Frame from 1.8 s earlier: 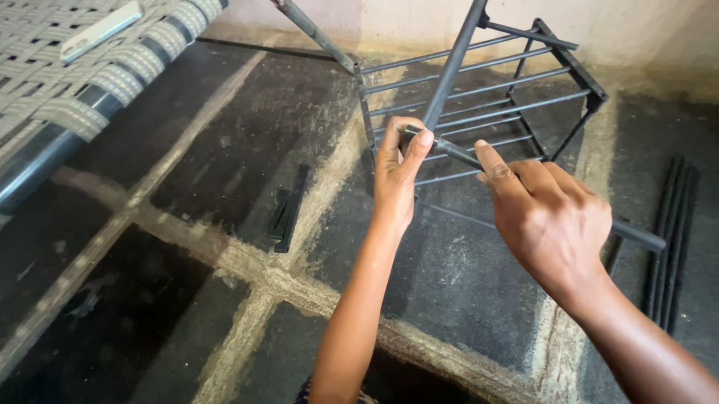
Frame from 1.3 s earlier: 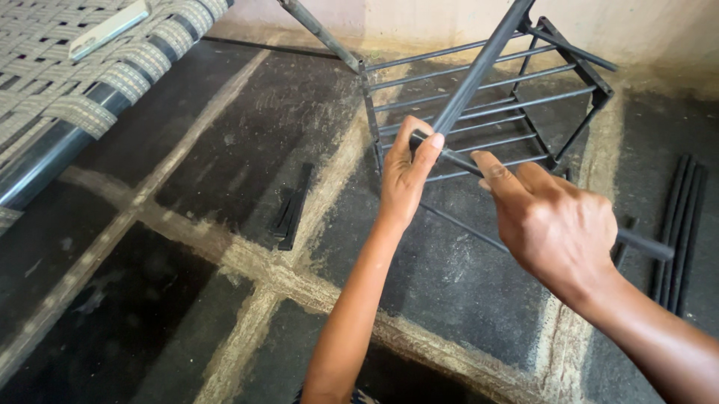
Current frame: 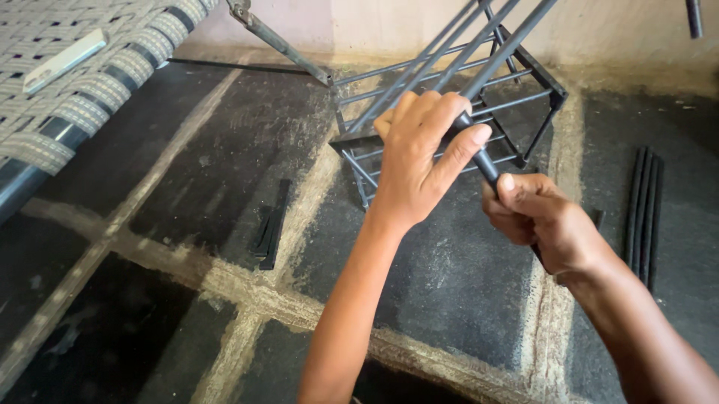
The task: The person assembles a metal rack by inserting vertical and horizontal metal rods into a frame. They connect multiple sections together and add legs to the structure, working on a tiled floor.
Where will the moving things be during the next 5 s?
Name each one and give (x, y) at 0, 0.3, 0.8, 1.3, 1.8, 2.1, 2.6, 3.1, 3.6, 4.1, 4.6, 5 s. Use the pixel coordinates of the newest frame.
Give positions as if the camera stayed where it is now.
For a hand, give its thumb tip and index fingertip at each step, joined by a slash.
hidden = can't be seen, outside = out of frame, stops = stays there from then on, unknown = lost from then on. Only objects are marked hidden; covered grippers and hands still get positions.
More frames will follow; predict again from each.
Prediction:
black four-bar rack shelf: (449, 62) (439, 65) (414, 58) (396, 62) (408, 69) (397, 79) (435, 108) (449, 107) (452, 168) (465, 172) (456, 170) (463, 136)
short black rod: (511, 208) (538, 180) (511, 161) (489, 183) (432, 215) (379, 232) (332, 259) (326, 270) (339, 307) (330, 325) (294, 319) (275, 318)
left hand: (485, 136)/(474, 120) (463, 120)/(454, 115) (437, 100)/(424, 103) (465, 123)/(439, 112) (411, 161)/(394, 171) (350, 175)/(337, 184) (346, 215)/(331, 208) (317, 224)/(303, 220) (331, 258)/(329, 258) (305, 263)/(306, 267) (258, 252)/(257, 273) (222, 231)/(228, 252)
right hand: (504, 171)/(517, 218) (504, 153)/(519, 166) (529, 166)/(549, 200) (515, 200)/(530, 240) (433, 222)/(433, 236) (489, 188)/(482, 182) (588, 145)/(607, 129) (656, 155)/(653, 127) (655, 195)/(615, 221) (703, 194)/(665, 205) outside/(656, 218) outside/(675, 207)

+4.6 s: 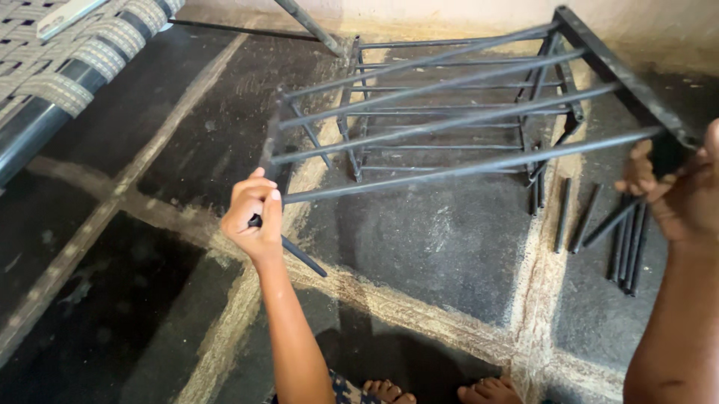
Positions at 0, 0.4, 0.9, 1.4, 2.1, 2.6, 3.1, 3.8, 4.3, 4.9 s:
black four-bar rack shelf: (461, 118) (469, 83) (450, 155) (440, 119) (446, 125) (456, 120) (453, 118) (454, 119) (453, 118) (453, 125)
short black rod: (303, 256) (286, 253) (322, 263) hidden hidden (346, 186) hidden hidden (342, 188) (343, 195)
left hand: (272, 189)/(270, 209) (238, 169)/(243, 189) (320, 187)/(316, 202) (334, 147)/(319, 142) (336, 155)/(329, 143) (343, 147)/(339, 128) (343, 138)/(340, 114) (346, 138)/(342, 115) (358, 131)/(338, 109) (355, 136)/(341, 116)
right hand: (717, 148)/(652, 174) outside/(670, 160) (606, 165)/(589, 173) (552, 158)/(553, 142) (565, 171)/(584, 136) (557, 158)/(595, 148) (545, 155)/(582, 125) (543, 147)/(575, 121) (553, 131)/(573, 104) (549, 130)/(572, 108)

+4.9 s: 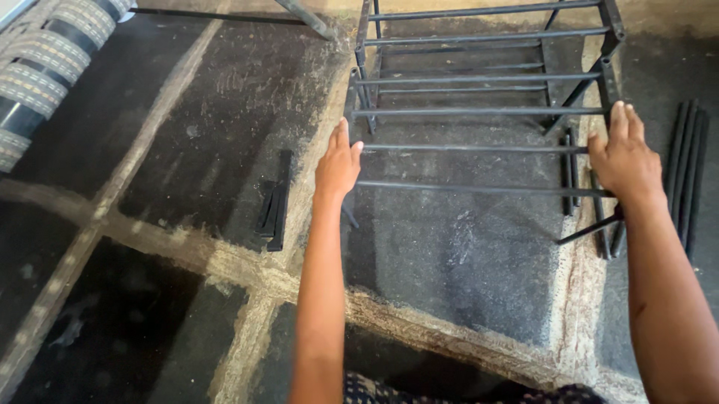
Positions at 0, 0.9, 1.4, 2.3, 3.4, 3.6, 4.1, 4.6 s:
black four-bar rack shelf: (477, 129) (472, 130) (473, 131) (451, 146) (453, 139) stops
short black rod: (349, 215) hidden hidden (329, 232) hidden hidden (323, 216) (323, 216)
left hand: (359, 144)/(339, 121) (347, 142)/(334, 122) (345, 149)/(333, 135) (320, 163)/(318, 153) (323, 158)/(317, 143) (324, 154)/(317, 140) (391, 158)/(386, 131) (606, 211)/(620, 189)
right hand: (594, 133)/(621, 104) (585, 138)/(615, 108) (586, 137)/(615, 108) (584, 136)/(593, 122) (559, 148)/(598, 122) (559, 148)/(599, 121) (619, 164)/(614, 160) (598, 214)/(607, 205)

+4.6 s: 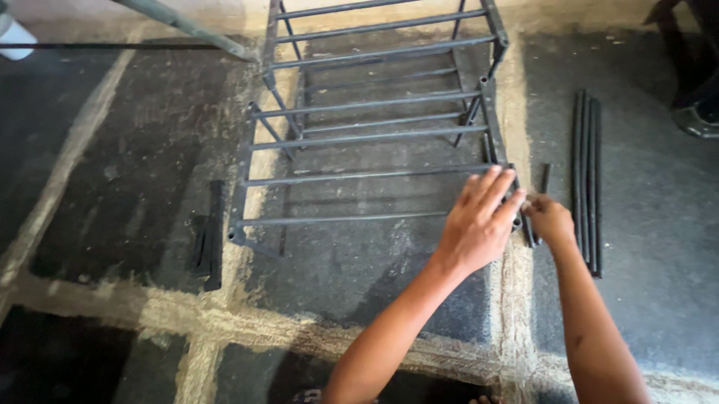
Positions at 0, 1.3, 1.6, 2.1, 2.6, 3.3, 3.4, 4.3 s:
black four-bar rack shelf: (371, 157) (371, 157) (371, 157) (371, 157) (364, 173) (363, 170) (363, 170) (366, 165)
short black rod: (525, 219) (437, 162) (351, 191) (163, 238) (154, 240) (183, 209) (185, 208) (163, 221)
left hand: (512, 216)/(520, 194) (440, 198)/(429, 172) (376, 204)/(375, 185) (181, 239)/(179, 228) (171, 243)/(167, 235) (205, 226)/(184, 212) (205, 228)/(186, 209) (119, 168)/(164, 205)
right hand: (524, 208)/(531, 197) (463, 188)/(455, 177) (388, 214)/(379, 198) (286, 249)/(274, 221) (241, 259)/(218, 228) (242, 258)/(227, 227) (242, 258)/(229, 229) (245, 259)/(223, 226)

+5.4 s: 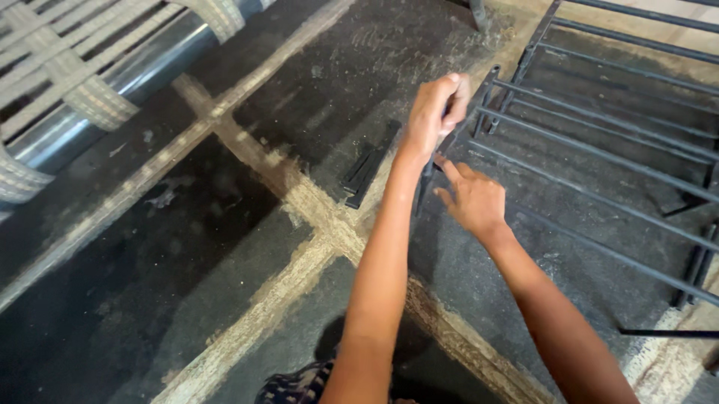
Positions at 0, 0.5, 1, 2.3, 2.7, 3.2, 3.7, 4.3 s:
black four-bar rack shelf: (595, 174) (599, 173) (625, 177) (614, 166) (614, 166) (608, 163) stops
right hand: (436, 191)/(438, 156) (437, 193)/(440, 158) (454, 195)/(455, 165) outside outside outside outside outside

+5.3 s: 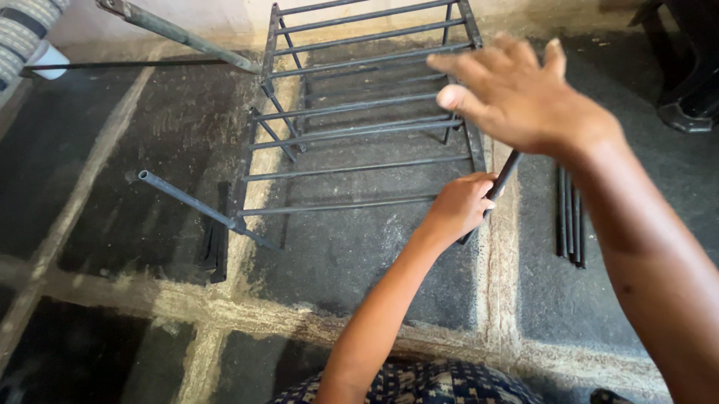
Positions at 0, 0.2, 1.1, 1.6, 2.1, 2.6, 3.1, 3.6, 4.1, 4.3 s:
black four-bar rack shelf: (362, 154) (363, 153) (360, 152) (352, 135) (352, 135) (352, 135) (352, 135) (336, 145) (307, 134) (307, 155)
short black rod: (259, 239) (259, 239) (259, 239) (259, 239) (259, 239) (259, 239) (259, 239) (246, 225) (233, 243) (307, 273)
short black rod: (188, 200) (188, 200) (188, 200) (188, 200) (188, 200) (188, 200) (188, 200) (168, 181) (148, 201) hidden
short black rod: (513, 160) (514, 163) (512, 134) (512, 134) (512, 134) (512, 134) (512, 134) (485, 147) (206, 126) (125, 143)
pair of short black rods: hidden hidden hidden hidden (479, 156) (480, 171) (512, 128) (484, 127) (529, 89) (571, 102)
left hand: (492, 201)/(495, 192) (494, 202)/(496, 194) (492, 202)/(491, 192) (415, 195)/(425, 177) (441, 197)/(459, 183) (445, 206)/(453, 200) (440, 189)/(434, 160) (474, 182)/(458, 174) (300, 172)/(300, 171) (223, 175)/(238, 170)
right hand: (445, 97)/(440, 54) (451, 109)/(446, 57) (509, 69)/(474, 51) (468, 193)/(483, 168) (485, 193)/(494, 181) (481, 190)/(481, 185) (500, 166)/(507, 161) (472, 176)/(468, 164) (484, 137)/(484, 136) (527, 124)/(530, 124)

